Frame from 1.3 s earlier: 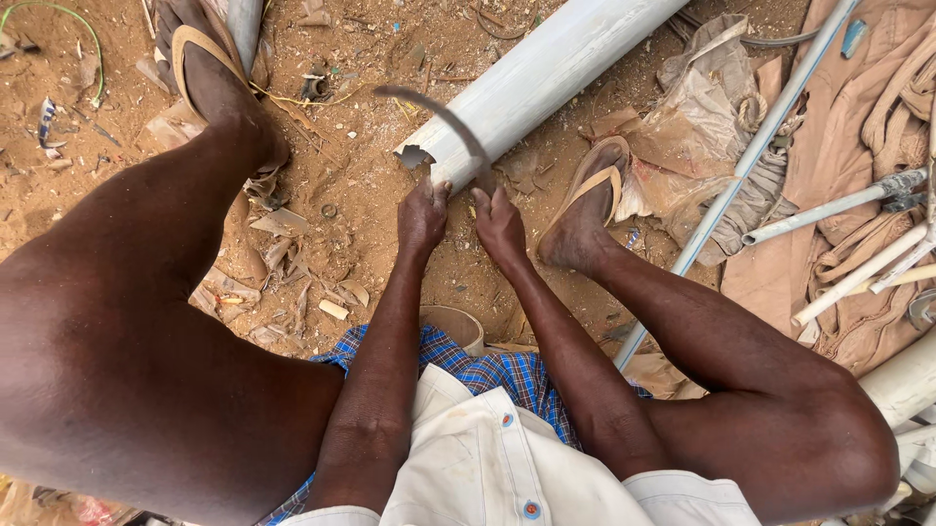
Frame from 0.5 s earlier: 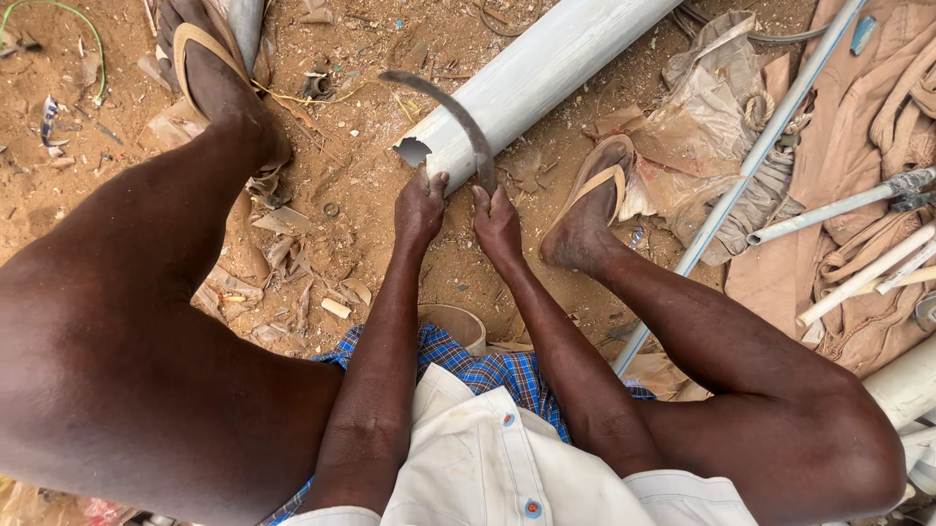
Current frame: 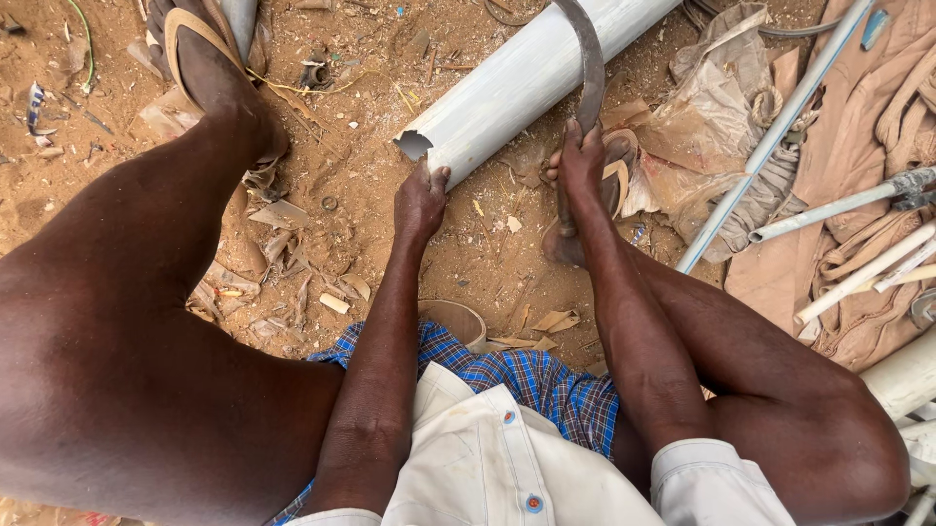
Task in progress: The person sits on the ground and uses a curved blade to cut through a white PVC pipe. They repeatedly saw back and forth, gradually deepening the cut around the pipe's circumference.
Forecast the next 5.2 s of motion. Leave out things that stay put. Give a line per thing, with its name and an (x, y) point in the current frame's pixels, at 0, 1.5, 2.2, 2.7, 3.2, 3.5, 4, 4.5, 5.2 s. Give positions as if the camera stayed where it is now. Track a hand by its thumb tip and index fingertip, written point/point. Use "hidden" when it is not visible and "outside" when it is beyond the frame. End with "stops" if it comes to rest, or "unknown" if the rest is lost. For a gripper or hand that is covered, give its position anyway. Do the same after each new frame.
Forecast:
curved metal sickle: (592, 73) (579, 96) (568, 103) (465, 151) (552, 113) (550, 118) (552, 121) (587, 89) (522, 104)
large white PVC pipe with red end: (560, 51) (590, 45) (581, 50) (579, 54) (583, 52) (581, 57) (586, 61) (572, 64) (598, 42)
left hand: (447, 169)/(437, 162) (458, 179)/(445, 166) (456, 179)/(448, 177) (456, 180)/(446, 171) (462, 181)/(457, 181) (462, 185)/(456, 195) (465, 187)/(457, 184) (464, 189)/(455, 191) (463, 187)/(451, 178)
right hand: (572, 125)/(574, 129) (561, 154)/(557, 163) (553, 156)/(550, 163) (477, 194)/(486, 198) (537, 165)/(536, 173) (533, 170)/(532, 175) (530, 172)/(527, 183) (562, 145)/(569, 150) (525, 167)/(539, 165)

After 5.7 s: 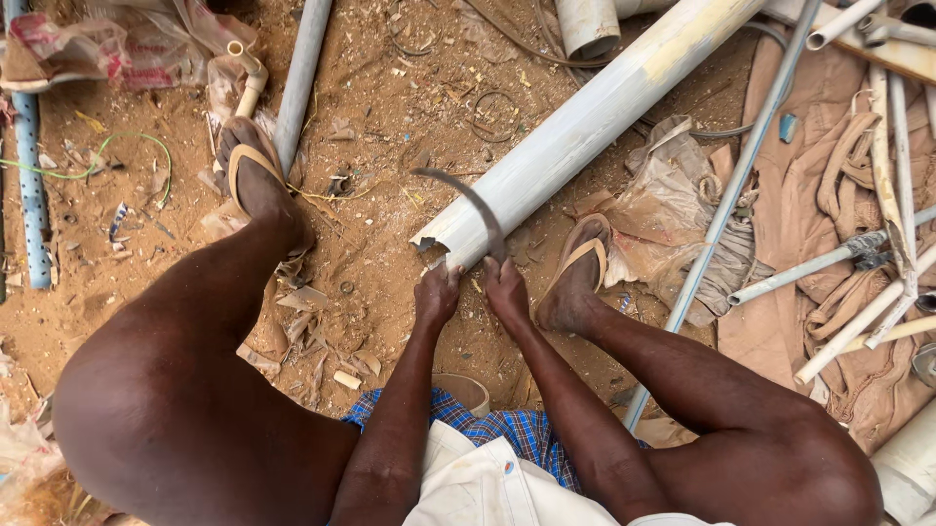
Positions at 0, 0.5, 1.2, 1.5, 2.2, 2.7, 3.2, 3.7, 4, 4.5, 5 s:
curved metal sickle: (488, 219) (604, 152) (839, 120) (885, 106) (853, 89) (837, 100) (799, 102) (797, 103) (785, 96) outside (628, 220)
large white PVC pipe with red end: (563, 146) (578, 140) (584, 136) (574, 147) (589, 146) (585, 150) (568, 140) (583, 134) (567, 139) (559, 143) (561, 146)
left hand: (460, 264)/(453, 263) (457, 263)/(451, 269) (458, 254)/(449, 259) (455, 259)/(448, 263) (457, 264)/(449, 263) (466, 281)/(450, 265) (443, 258)/(438, 252) (449, 264)/(439, 255) (452, 263)/(444, 259) (455, 262)/(447, 258) (454, 253)/(448, 250)
right hand: (490, 259)/(501, 259) (591, 204)/(587, 208) (829, 185)/(818, 199) (844, 176)/(828, 191) (817, 151)/(812, 162) (811, 150)/(811, 157) (798, 162)/(789, 163) (787, 171)/(782, 181) (782, 175)/(777, 182) outside (656, 277)/(665, 262)

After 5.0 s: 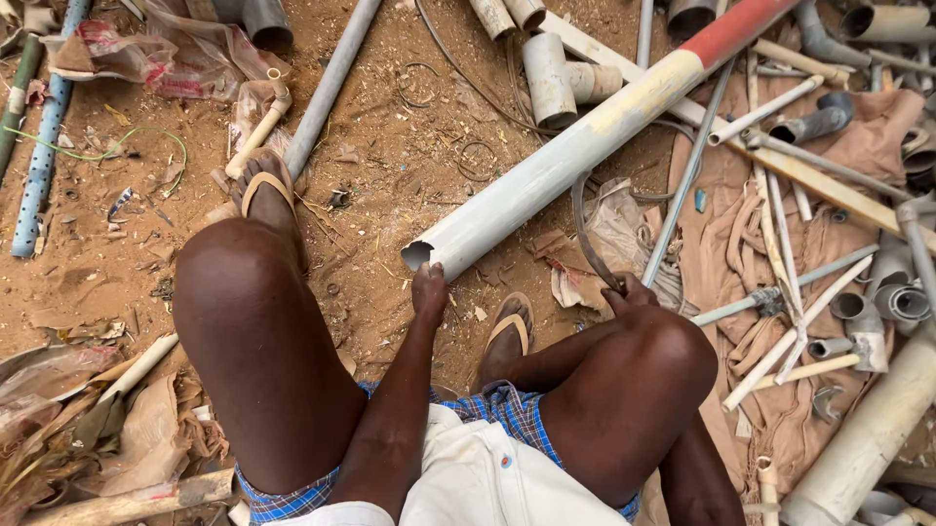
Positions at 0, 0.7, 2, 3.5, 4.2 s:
curved metal sickle: (584, 241) (558, 209) (514, 201) (575, 186) (549, 185)
left hand: (437, 263)/(430, 263) (432, 263)/(431, 265) (424, 261)/(424, 262) (413, 254)/(406, 250) (413, 255)/(402, 252)
right hand: (606, 287)/(613, 277) (574, 263)/(578, 246) (584, 230)/(583, 212) (617, 223)/(613, 209) (568, 234)/(560, 238)

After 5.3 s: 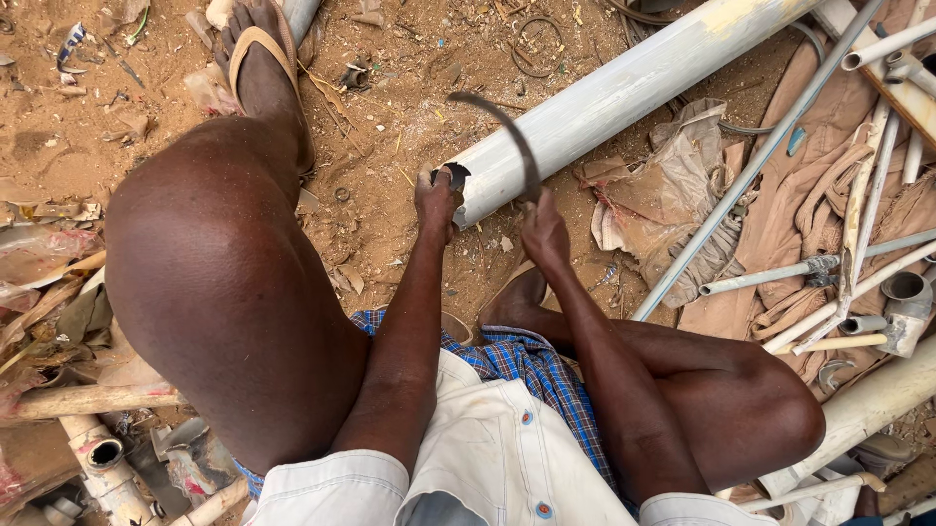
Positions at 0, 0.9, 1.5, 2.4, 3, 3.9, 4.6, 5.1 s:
curved metal sickle: (524, 149) (497, 165) (497, 164) (536, 169) (503, 175) (535, 160) (528, 165) (502, 166)
left hand: (444, 169)/(428, 163) (468, 166)/(475, 178) (454, 139)/(449, 157) (529, 135)/(517, 131) (497, 142)/(485, 146) (521, 123)/(507, 123) (500, 122)/(487, 130) (473, 115)/(468, 125)
right hand: (534, 203)/(540, 198) (509, 215)/(517, 206) (507, 217)/(513, 208) (535, 222)/(538, 218) (515, 223)/(520, 223) (538, 201)/(542, 203) (537, 203)/(547, 209) (518, 207)/(523, 207)

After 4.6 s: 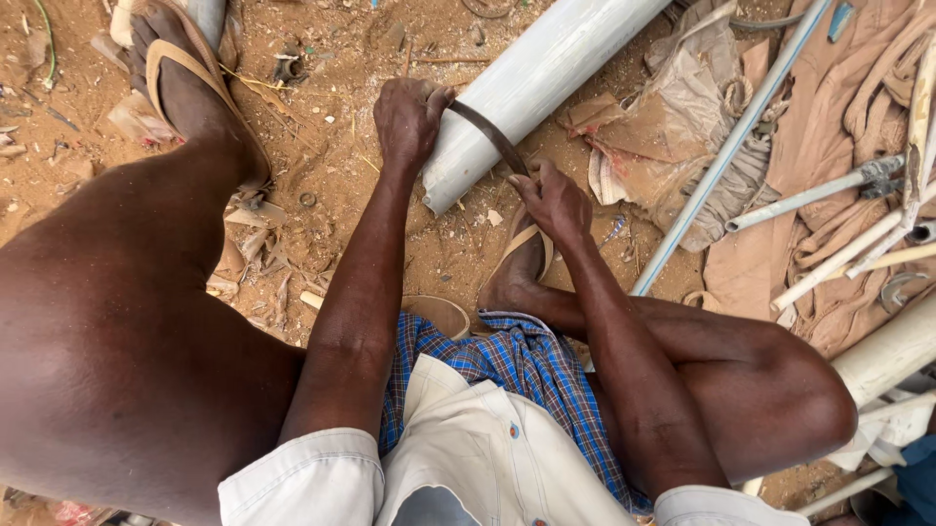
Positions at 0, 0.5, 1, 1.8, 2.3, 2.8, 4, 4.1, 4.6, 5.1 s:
curved metal sickle: (494, 136) (466, 142) (442, 163) (440, 166) (484, 141) (464, 149) (480, 150) (455, 165) (520, 131) (459, 169)
left hand: (451, 94)/(441, 104) (421, 92)/(419, 102) (398, 104)/(396, 118) (413, 100)/(397, 115) (464, 87)/(447, 84) (445, 100)/(432, 96) (462, 99)/(444, 102) (438, 111)/(422, 116) (500, 78)/(479, 84) (433, 120)/(422, 134)
right hand: (512, 177)/(527, 179) (491, 185)/(499, 182) (465, 206)/(475, 212) (458, 210)/(470, 215) (484, 194)/(487, 210) (481, 201)/(487, 212) (481, 201)/(483, 214) (466, 211)/(471, 219) (521, 173)/(523, 170) (482, 207)/(489, 202)

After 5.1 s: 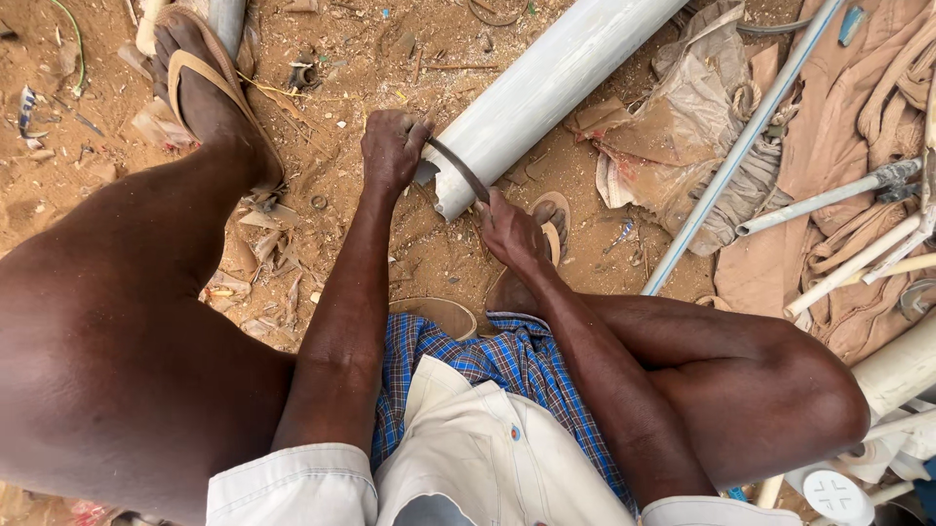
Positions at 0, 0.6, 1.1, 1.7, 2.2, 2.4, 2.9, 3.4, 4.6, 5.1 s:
curved metal sickle: (464, 169) (468, 164) (517, 134) (461, 169) (495, 152) (468, 176) (520, 135) (470, 173) (479, 166) (511, 133)
left hand: (438, 122)/(427, 136) (437, 118)/(430, 127) (492, 87)/(479, 93) (430, 130)/(421, 143) (460, 110)/(452, 119) (431, 139)/(422, 146) (484, 94)/(476, 103) (432, 139)/(426, 141) (444, 129)/(432, 138) (476, 92)/(461, 105)
right hand: (486, 207)/(493, 202) (486, 201)/(495, 196) (522, 176)/(530, 175) (486, 209)/(494, 200) (509, 189)/(515, 184) (490, 210)/(497, 204) (532, 174)/(537, 172) (491, 206)/(497, 201) (505, 192)/(512, 189) (523, 173)/(529, 168)

